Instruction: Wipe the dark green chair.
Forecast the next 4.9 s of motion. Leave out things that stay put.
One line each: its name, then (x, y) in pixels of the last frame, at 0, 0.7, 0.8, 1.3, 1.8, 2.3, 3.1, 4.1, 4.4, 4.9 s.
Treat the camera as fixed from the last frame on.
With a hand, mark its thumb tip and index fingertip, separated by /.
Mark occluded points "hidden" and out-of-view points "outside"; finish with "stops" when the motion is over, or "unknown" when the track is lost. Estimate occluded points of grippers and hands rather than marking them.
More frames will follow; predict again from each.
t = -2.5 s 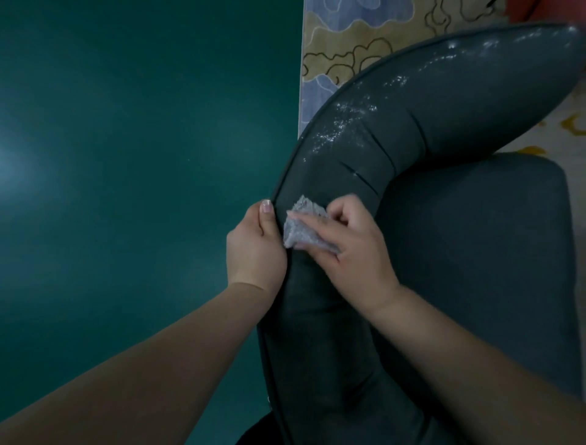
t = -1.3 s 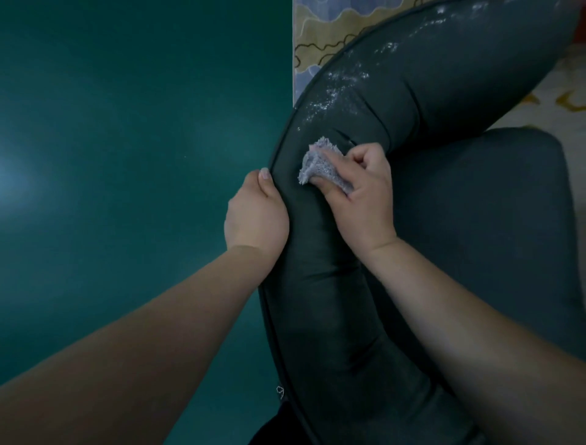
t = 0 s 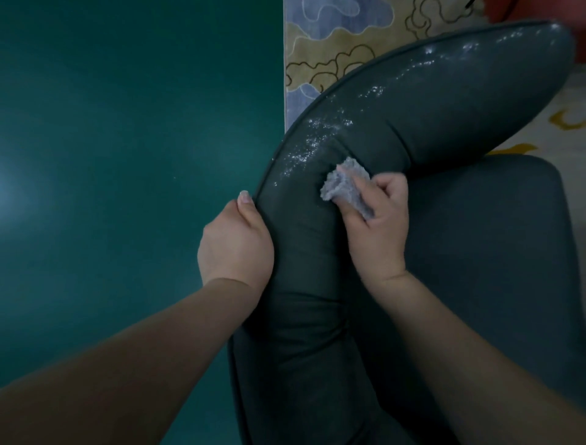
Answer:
small grey cleaning cloth: (346, 185) (347, 209) (352, 173) (296, 151) (304, 144) (303, 137) (278, 151) (309, 213) (321, 205) (351, 228)
left hand: (237, 191)/(248, 229) (237, 189)/(250, 227) (236, 189)/(250, 227) (237, 190)/(251, 224) (239, 190)/(253, 224) (237, 189)/(252, 220) (238, 188)/(250, 221) (239, 189)/(255, 214) (254, 192)/(262, 215) (241, 154)/(256, 136)
right hand: (336, 193)/(347, 162) (336, 217)/(342, 195) (340, 179)/(353, 154) (286, 162)/(296, 130) (301, 162)/(304, 121) (292, 143)/(302, 95) (268, 156)/(274, 130) (298, 223)/(305, 189) (309, 205)/(328, 179) (370, 188)/(363, 164)

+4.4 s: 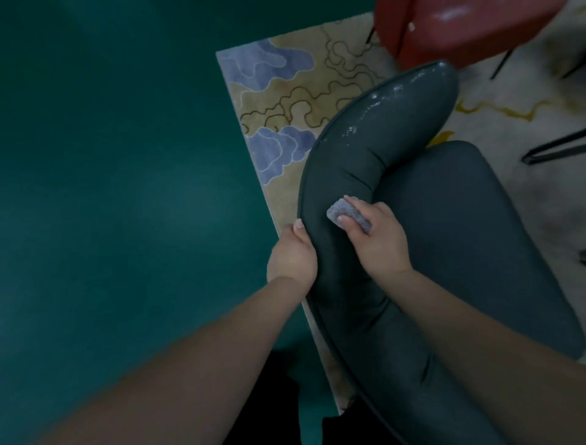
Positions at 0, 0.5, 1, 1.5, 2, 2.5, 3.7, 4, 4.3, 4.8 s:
small grey cleaning cloth: (347, 214) (387, 215) (388, 173) (373, 111) (365, 115) (342, 124) (367, 100) (365, 113) (387, 88) (402, 83)
left hand: (297, 220)/(302, 236) (290, 196)/(289, 182) (316, 148)/(308, 119) (336, 106)/(343, 91) (335, 124)/(352, 107) (332, 117)/(347, 108) (334, 118)/(344, 108) (349, 120)/(358, 101) (347, 122)/(359, 103) (362, 103)/(372, 100)
right hand: (341, 216)/(345, 196) (388, 191)/(384, 179) (388, 154)/(391, 138) (363, 112)/(396, 100) (360, 120)/(378, 103) (337, 127)/(351, 111) (360, 100)/(374, 87) (357, 117)/(370, 99) (380, 91)/(396, 76) (396, 84)/(413, 71)

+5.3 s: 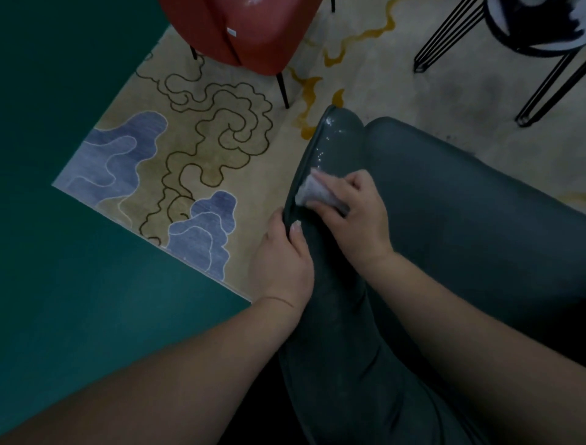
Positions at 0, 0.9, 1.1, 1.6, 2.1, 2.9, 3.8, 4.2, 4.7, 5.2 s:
small grey cleaning cloth: (317, 193) (331, 102) (323, 153) (320, 150) (317, 141) (323, 173) (306, 209) (304, 319) (331, 259) (241, 154)
left hand: (294, 222)/(282, 205) (303, 225)/(281, 197) (304, 224)/(283, 196) (303, 225)/(283, 197) (304, 224)/(283, 196) (286, 223)/(279, 201) (273, 273)/(285, 246) (260, 296)/(277, 253) (217, 277)/(224, 245) (87, 163)/(100, 147)
right hand: (312, 200)/(315, 168) (324, 100)/(330, 82) (316, 160)/(318, 131) (312, 156)/(315, 132) (308, 144)/(308, 131) (318, 181)/(321, 153) (300, 213)/(306, 184) (297, 334)/(291, 301) (323, 261)/(325, 233) (225, 127)/(252, 128)

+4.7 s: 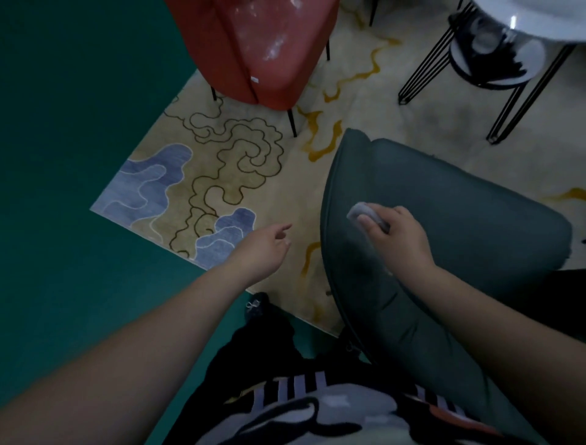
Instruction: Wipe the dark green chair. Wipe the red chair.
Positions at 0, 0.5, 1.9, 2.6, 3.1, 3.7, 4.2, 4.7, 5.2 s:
small grey cleaning cloth: (367, 217) (303, 158) (325, 7) outside outside outside outside (258, 36) (271, 57)
left hand: (290, 238)/(289, 220) (197, 170)/(198, 161) (258, 24)/(259, 21) outside outside outside (269, 16)/(252, 16) (280, 57)/(263, 63) (287, 64)/(269, 76)
right hand: (364, 216)/(361, 203) (296, 141)/(307, 142) outside outside outside outside outside (261, 36)/(246, 37) (272, 54)/(266, 60)

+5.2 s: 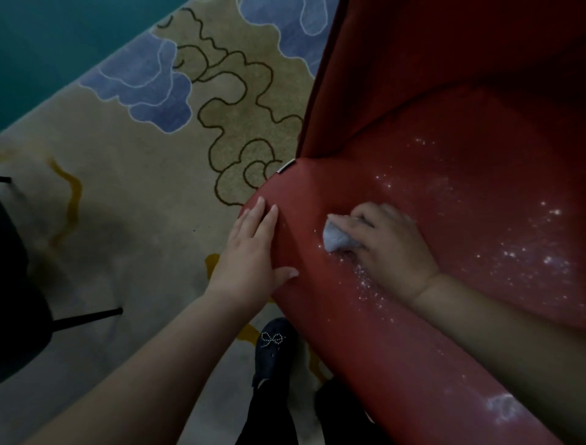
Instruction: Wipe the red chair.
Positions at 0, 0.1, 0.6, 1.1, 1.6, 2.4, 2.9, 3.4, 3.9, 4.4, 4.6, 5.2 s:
small grey cleaning cloth: (341, 235) (348, 195) (328, 217) (304, 222) (336, 214) (369, 289) (386, 232) (434, 183) (390, 199) (413, 189) (404, 205) (379, 179)
left hand: (297, 265)/(273, 197) (291, 264)/(269, 199) (288, 267)/(268, 203) (282, 273)/(257, 208) (290, 272)/(262, 208) (300, 277)/(285, 219) (318, 238)/(301, 188) (344, 221)/(329, 174) (345, 210)/(335, 175) (336, 209)/(330, 179) (338, 211)/(332, 181) (340, 202)/(333, 176)
right hand: (352, 241)/(333, 213) (354, 201)/(346, 170) (333, 223)/(327, 189) (315, 227)/(298, 202) (343, 221)/(327, 199) (376, 295)/(359, 271) (384, 243)/(386, 209) (448, 169)/(458, 156) (384, 215)/(389, 178) (403, 211)/(425, 167) (404, 209)/(411, 178) (374, 188)/(385, 148)

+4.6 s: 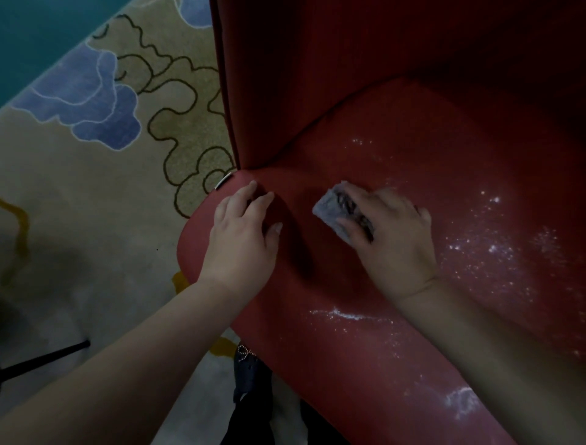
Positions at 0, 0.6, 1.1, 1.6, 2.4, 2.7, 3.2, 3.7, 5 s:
small grey cleaning cloth: (340, 212) (315, 186) (340, 182) (354, 188) (402, 157) (357, 214) (363, 254) (348, 268) (372, 354)
left hand: (277, 223)/(269, 192) (277, 214)/(270, 187) (298, 226)/(283, 180) (299, 227)/(284, 181) (289, 238)/(278, 191) (284, 261)/(273, 211) (266, 283)/(256, 241) (249, 294)/(246, 255) (293, 321)/(287, 280)
right hand: (339, 216)/(345, 183) (309, 196)/(317, 153) (341, 195)/(349, 153) (360, 204)/(362, 171) (414, 167)/(419, 137) (366, 222)/(367, 197) (377, 265)/(362, 236) (359, 275)/(348, 250) (384, 366)/(366, 339)

